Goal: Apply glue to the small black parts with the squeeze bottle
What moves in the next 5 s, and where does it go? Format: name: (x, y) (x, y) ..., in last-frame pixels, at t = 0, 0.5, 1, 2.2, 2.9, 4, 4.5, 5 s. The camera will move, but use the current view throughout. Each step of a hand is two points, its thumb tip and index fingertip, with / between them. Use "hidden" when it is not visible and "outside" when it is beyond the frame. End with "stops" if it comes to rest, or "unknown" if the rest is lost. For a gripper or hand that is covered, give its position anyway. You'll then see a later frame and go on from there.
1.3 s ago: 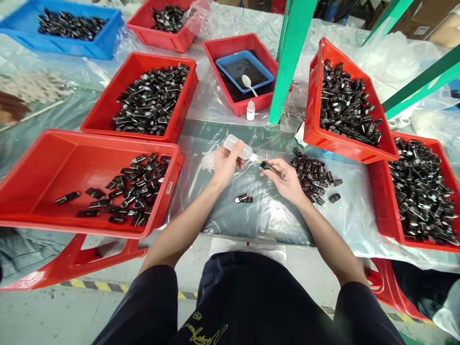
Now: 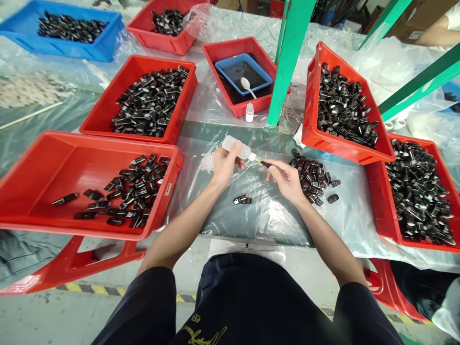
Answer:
clear squeeze glue bottle: (239, 149) (238, 148) (238, 149) (229, 142) stops
small black part: (267, 165) (268, 166) (268, 166) (259, 172) (241, 193) stops
left hand: (242, 137)/(244, 154) (242, 138)/(242, 153) (243, 139)/(242, 154) (224, 128)/(232, 148) stops
right hand: (269, 167)/(260, 161) (265, 170)/(263, 163) (265, 171)/(265, 164) (257, 177)/(256, 172) (286, 181)/(287, 180) (281, 158)/(279, 159) (271, 165)/(272, 166) (274, 164)/(278, 164)

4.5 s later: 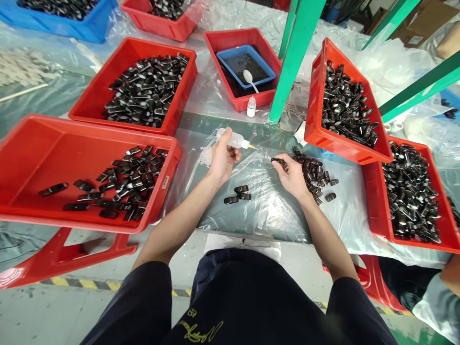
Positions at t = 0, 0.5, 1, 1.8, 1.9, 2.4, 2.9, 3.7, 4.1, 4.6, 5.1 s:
clear squeeze glue bottle: (234, 139) (233, 139) (234, 139) (235, 140) (235, 140) (237, 141) (239, 141) (242, 144) stops
small black part: (280, 163) (283, 163) (276, 165) (276, 162) (278, 162) (269, 159) (268, 161) stops
left hand: (230, 120)/(234, 140) (227, 119)/(235, 140) (231, 121)/(235, 141) (233, 123)/(237, 143) (233, 123)/(237, 143) (237, 126)/(239, 145) (241, 128)/(241, 148) (248, 132)/(245, 149) (250, 133)/(245, 151) stops
right hand: (272, 161)/(273, 162) (275, 160)/(279, 161) (268, 162)/(270, 169) (263, 163)/(269, 164) (267, 162)/(271, 161) (267, 162)/(267, 161) (266, 164)/(266, 163) (265, 167)/(263, 165) stops

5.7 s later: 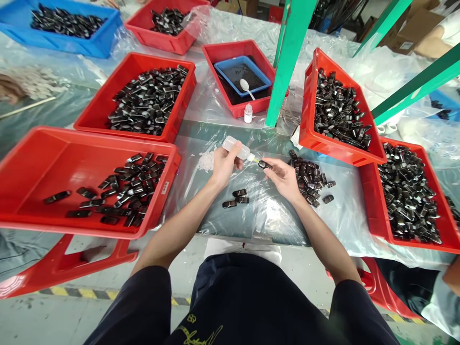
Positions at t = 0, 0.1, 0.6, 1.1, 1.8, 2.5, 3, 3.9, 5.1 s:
clear squeeze glue bottle: (239, 149) (238, 148) (238, 148) (239, 149) (239, 149) (228, 143) stops
small black part: (264, 165) (265, 165) (267, 164) (267, 164) (268, 163) (249, 185) (246, 179) stops
small black part: hidden hidden hidden hidden hidden hidden hidden (275, 159) (274, 170)
left hand: (242, 139)/(243, 154) (242, 139)/(243, 153) (241, 138)/(243, 152) (241, 140)/(242, 154) (242, 141)/(243, 154) (222, 127)/(232, 149) (225, 129)/(233, 148) (224, 127)/(232, 146) (222, 126)/(231, 146)
right hand: (263, 169)/(259, 160) (263, 169)/(260, 161) (262, 169)/(262, 160) (263, 167)/(263, 160) (264, 166)/(264, 159) (246, 186)/(241, 183) (279, 164)/(276, 166) (273, 161)/(272, 158) (267, 166)/(269, 174)

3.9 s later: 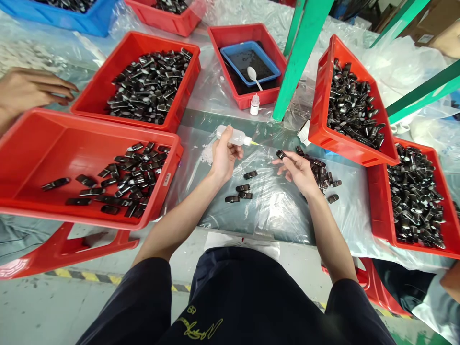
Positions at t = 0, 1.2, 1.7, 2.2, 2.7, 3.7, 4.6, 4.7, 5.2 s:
clear squeeze glue bottle: (234, 135) (234, 134) (237, 137) (244, 141) stops
small black part: (282, 155) (279, 166) (284, 161) (277, 163) (275, 164) (275, 165) (274, 165) (274, 165) (277, 162)
left hand: (230, 119)/(237, 140) (229, 117)/(237, 140) (232, 119)/(239, 140) (245, 128)/(245, 146) (253, 132)/(251, 148) (254, 140)/(252, 152) (253, 139)/(250, 152) (252, 138)/(250, 151) (250, 135)/(250, 148)
right hand: (280, 157)/(278, 154) (272, 162)/(274, 170) (274, 160)/(280, 161) (273, 165)/(274, 164) (271, 167)/(273, 166) (271, 168)/(272, 166) (278, 161)/(271, 164) (277, 161)/(270, 163) (271, 166)/(274, 158)

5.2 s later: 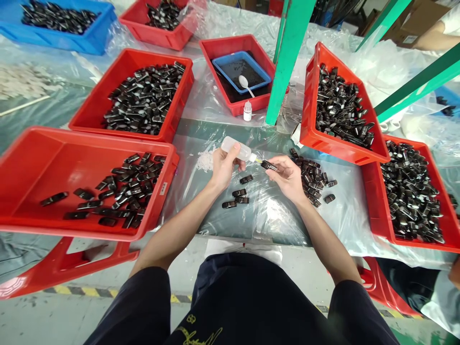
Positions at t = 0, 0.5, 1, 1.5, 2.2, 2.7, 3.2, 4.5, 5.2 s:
clear squeeze glue bottle: (239, 149) (238, 150) (239, 149) (238, 150) (229, 144) stops
small black part: (270, 166) (269, 166) (269, 166) (269, 166) (246, 175) stops
small black part: hidden hidden hidden hidden hidden (290, 166) (295, 158) (286, 159) (279, 165)
left hand: (241, 141)/(243, 153) (242, 142)/(243, 155) (243, 142)/(243, 155) (241, 140)/(243, 154) (221, 124)/(232, 143) stops
right hand: (265, 170)/(267, 162) (265, 171)/(267, 163) (265, 171)/(267, 163) (265, 170)/(268, 163) (252, 177)/(249, 167) (288, 167)/(284, 164) (288, 156)/(289, 156) (285, 161)/(285, 160) (278, 156)/(276, 166)

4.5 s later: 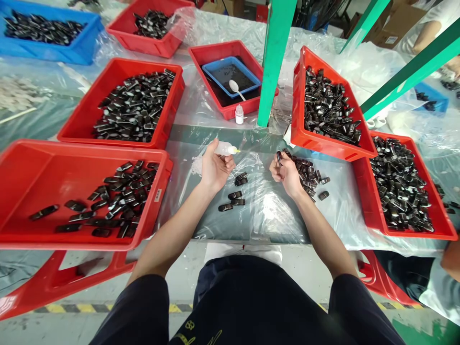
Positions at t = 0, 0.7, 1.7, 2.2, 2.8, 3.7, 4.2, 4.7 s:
clear squeeze glue bottle: (224, 149) (223, 149) (224, 149) (231, 152) stops
small black part: (279, 159) (272, 165) (269, 163) (260, 166) stops
left hand: (213, 129)/(224, 148) (214, 129)/(225, 148) (220, 131)/(227, 149) (229, 135)/(233, 154) (230, 139)/(233, 156) (236, 140)/(238, 158) stops
right hand: (277, 161)/(278, 160) (270, 156)/(270, 166) (263, 164)/(265, 162) (259, 170)/(259, 168) stops

